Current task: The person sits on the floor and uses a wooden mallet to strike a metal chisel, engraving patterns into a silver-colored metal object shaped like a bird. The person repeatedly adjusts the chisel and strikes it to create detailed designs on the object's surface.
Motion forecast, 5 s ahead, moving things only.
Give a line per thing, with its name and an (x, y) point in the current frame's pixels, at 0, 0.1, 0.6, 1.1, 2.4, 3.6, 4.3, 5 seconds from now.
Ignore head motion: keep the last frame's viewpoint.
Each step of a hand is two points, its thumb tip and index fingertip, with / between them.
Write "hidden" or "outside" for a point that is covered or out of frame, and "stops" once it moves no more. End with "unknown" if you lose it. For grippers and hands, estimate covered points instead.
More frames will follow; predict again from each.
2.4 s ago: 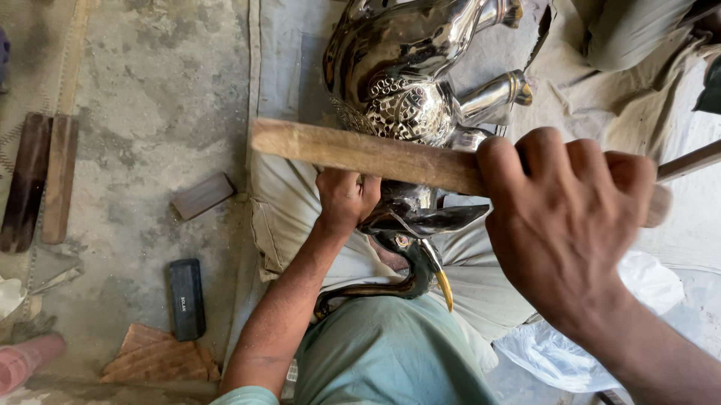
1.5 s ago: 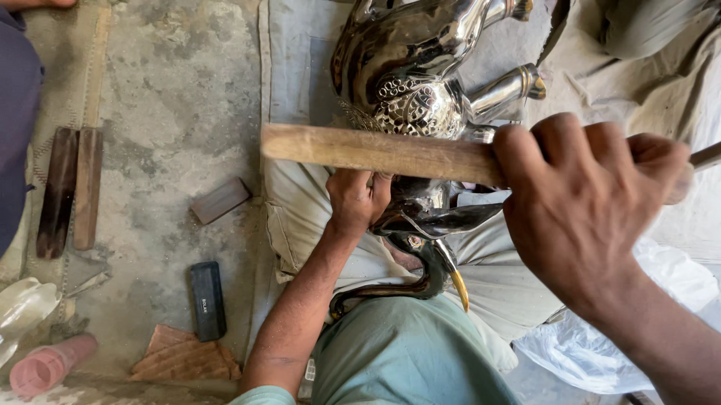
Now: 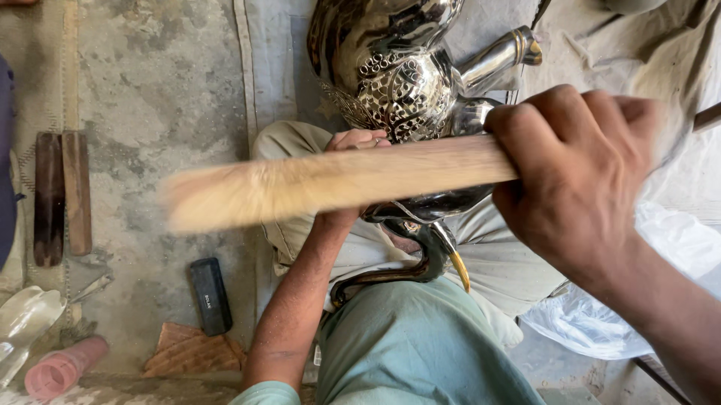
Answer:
flat wooden mallet stick: (439, 164) (445, 150) (477, 161) (469, 195) (475, 175) (452, 177) (464, 166) (436, 161)
left hand: (380, 158)/(379, 145) (381, 150)/(377, 140) (404, 166)/(399, 157) (418, 180)/(416, 162) (409, 172)/(406, 159) (395, 164)/(391, 161) (385, 175)/(390, 169) (380, 161)/(376, 154)
right hand: (499, 130)/(513, 134) (499, 137)/(517, 133) (522, 182)/(552, 161) (525, 177)/(556, 178) (538, 168)/(558, 163) (534, 163)/(528, 147) (547, 149)/(544, 145) (540, 133)/(534, 131)

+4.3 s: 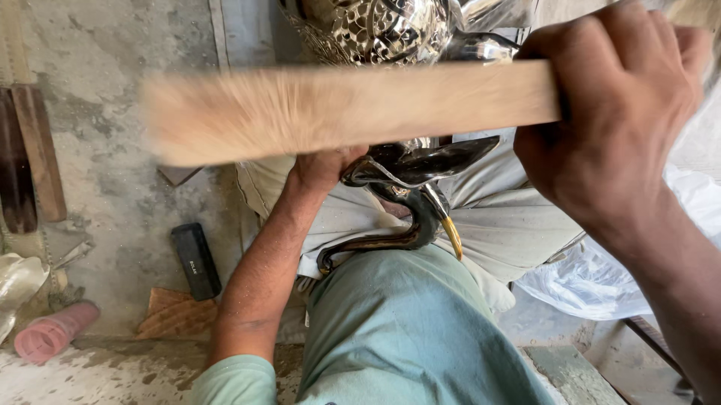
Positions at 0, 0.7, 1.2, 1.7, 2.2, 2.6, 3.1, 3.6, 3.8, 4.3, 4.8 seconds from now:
flat wooden mallet stick: (451, 98) (413, 88) (447, 53) (419, 28) outside outside (306, 9) outside outside outside outside
left hand: (361, 117)/(367, 109) (356, 100)/(350, 91) (342, 89)/(340, 82) (333, 81)/(336, 64) (320, 79)/(307, 73) (307, 71)/(289, 58) (306, 67)/(309, 60) (303, 68)/(301, 59) (314, 71)/(320, 65) (310, 65)/(305, 53) (309, 63)/(304, 47)
right hand: (558, 70)/(553, 63) (550, 42)/(542, 36) (534, 36)/(535, 10) outside (464, 78)/(501, 10) (420, 31)/outside outside outside outside outside outside

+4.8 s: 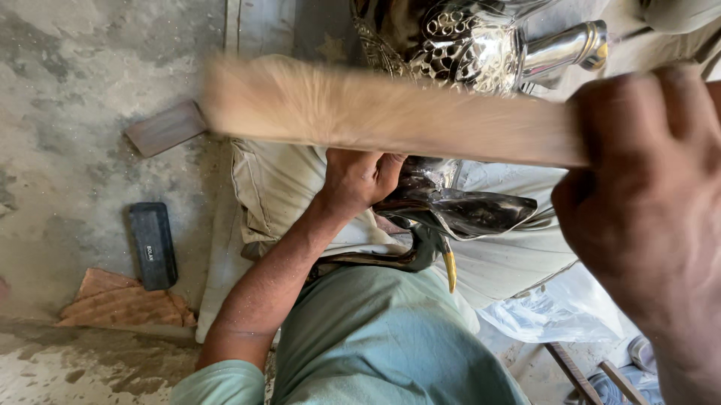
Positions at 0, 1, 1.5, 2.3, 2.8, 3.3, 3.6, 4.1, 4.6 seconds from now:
flat wooden mallet stick: (490, 127) (510, 141) (662, 221) (548, 147) (519, 155) (482, 125) (504, 128) (584, 24) (480, 108)
small metal chisel: hidden hidden (321, 93) (419, 132) hidden hidden hidden (406, 94) hidden
left hand: (413, 147)/(411, 131) (410, 148)/(410, 138) (343, 99)/(327, 77) (441, 135)/(431, 119) (423, 131)/(410, 129) (423, 128)/(418, 119) (422, 128)/(414, 123) (431, 102)/(417, 86) (420, 123)/(415, 110)
right hand: (590, 153)/(601, 118) (605, 155)/(603, 146) (576, 244)/(584, 248) (645, 196)/(695, 175) (627, 181)/(661, 173) (624, 166)/(650, 144) (625, 169)/(667, 155) (654, 146)/(690, 104) (618, 150)/(655, 107)

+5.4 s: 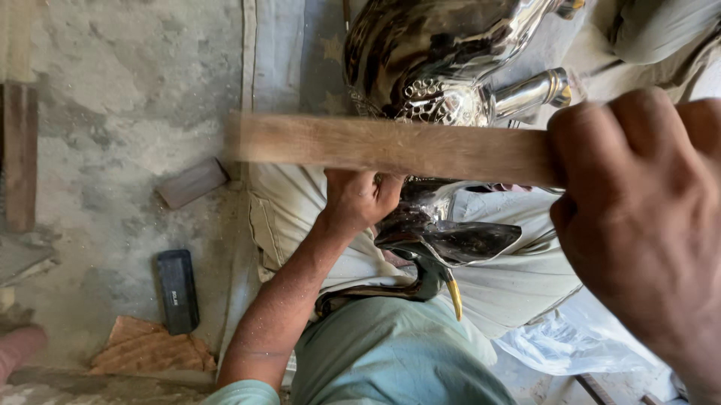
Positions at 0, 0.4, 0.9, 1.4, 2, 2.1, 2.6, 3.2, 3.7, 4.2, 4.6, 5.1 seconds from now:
flat wooden mallet stick: (496, 155) (516, 157) (433, 165) (432, 157) (422, 163) (506, 153) (463, 123) (457, 202) (463, 191) (464, 206) (444, 212) (465, 230)
left hand: (394, 168)/(397, 150) (389, 165)/(394, 145) (392, 163)/(391, 148) (389, 161)/(388, 149) (385, 170)/(386, 166) (384, 162)/(386, 158) (401, 166)/(397, 153) (392, 173)/(395, 161) (381, 178)/(383, 168) (376, 183)/(376, 175) (374, 182)/(376, 177) (369, 176)/(370, 170)
right hand: (564, 167)/(564, 134) (559, 175)/(564, 122) (561, 159)/(567, 129) (557, 151)/(563, 108) (524, 163)/(556, 128) (557, 167)/(568, 132) (534, 219)/(585, 180) (546, 211)/(568, 197) (535, 227)/(553, 216) (520, 239)/(538, 212) (498, 249)/(523, 222) (528, 266)/(542, 242)

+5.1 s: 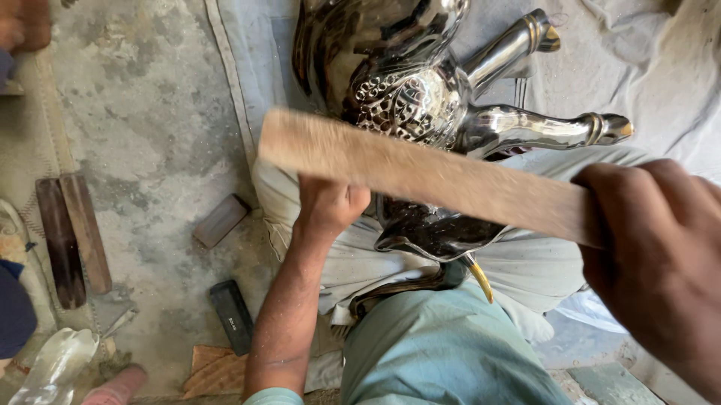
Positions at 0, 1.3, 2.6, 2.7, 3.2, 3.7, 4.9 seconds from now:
flat wooden mallet stick: (484, 191) (696, 173) stops
small metal chisel: hidden hidden (678, 152) (679, 151) (663, 220) (677, 220) outside
rectangular gray-brown sharpening stone: (221, 220) (245, 205) (680, 150) (682, 153) (713, 144) (703, 141) (713, 127)
left hand: (362, 156)/(361, 149) (259, 215)/(220, 179) (643, 127)/(713, 92) (647, 125)/outside (700, 113)/(718, 97) (671, 118)/outside (664, 105)/outside
right hand: (583, 218)/(595, 182) (652, 191)/(661, 185) (644, 213)/outside (649, 201)/outside (665, 253)/(693, 224) (674, 238)/(697, 206) outside

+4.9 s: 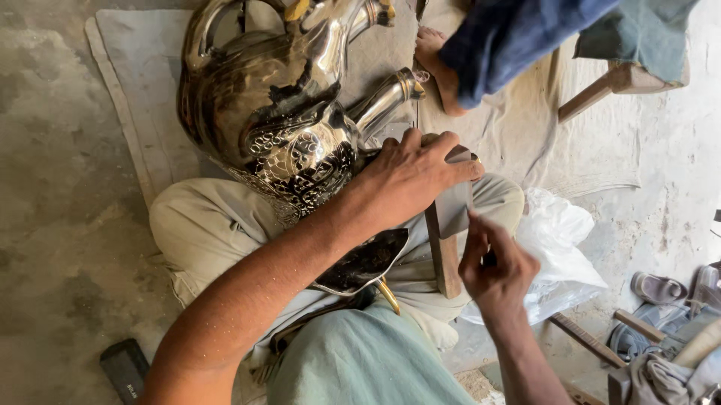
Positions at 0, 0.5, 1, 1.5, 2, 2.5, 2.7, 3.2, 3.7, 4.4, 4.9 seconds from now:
flat wooden mallet stick: (440, 225) (440, 225) (440, 225) (440, 225) (440, 225) (440, 225) (440, 225) (440, 225) (440, 225) (506, 164) (510, 124)
small metal chisel: (477, 228) (482, 216) (480, 234) (484, 205) (482, 235) (530, 238) (551, 240) (433, 276) (325, 312) (255, 147) (259, 130)
rectangular gray-brown sharpening stone: (453, 194) (459, 190) (457, 191) (461, 189) (458, 190) (380, 192) (147, 234) (176, 316) (179, 311) stops
left hand: (435, 173)/(478, 166) (435, 171)/(481, 160) (440, 172)/(483, 162) (441, 174)/(480, 160) (444, 171)/(482, 162) (325, 193)/(380, 165) (168, 250)/(101, 220) (174, 298)/(125, 299) (295, 317)/(306, 299) (283, 155)/(238, 122) (272, 134)/(253, 115)
right hand: (483, 226)/(476, 208) (485, 225)/(478, 208) (490, 224)/(481, 210) (488, 219)/(481, 204) (492, 222)/(483, 204) (542, 241)/(557, 211) (550, 247)/(553, 230) (480, 286)/(484, 288) (423, 305)/(448, 264) (466, 230)/(485, 223) (468, 200)/(481, 189)

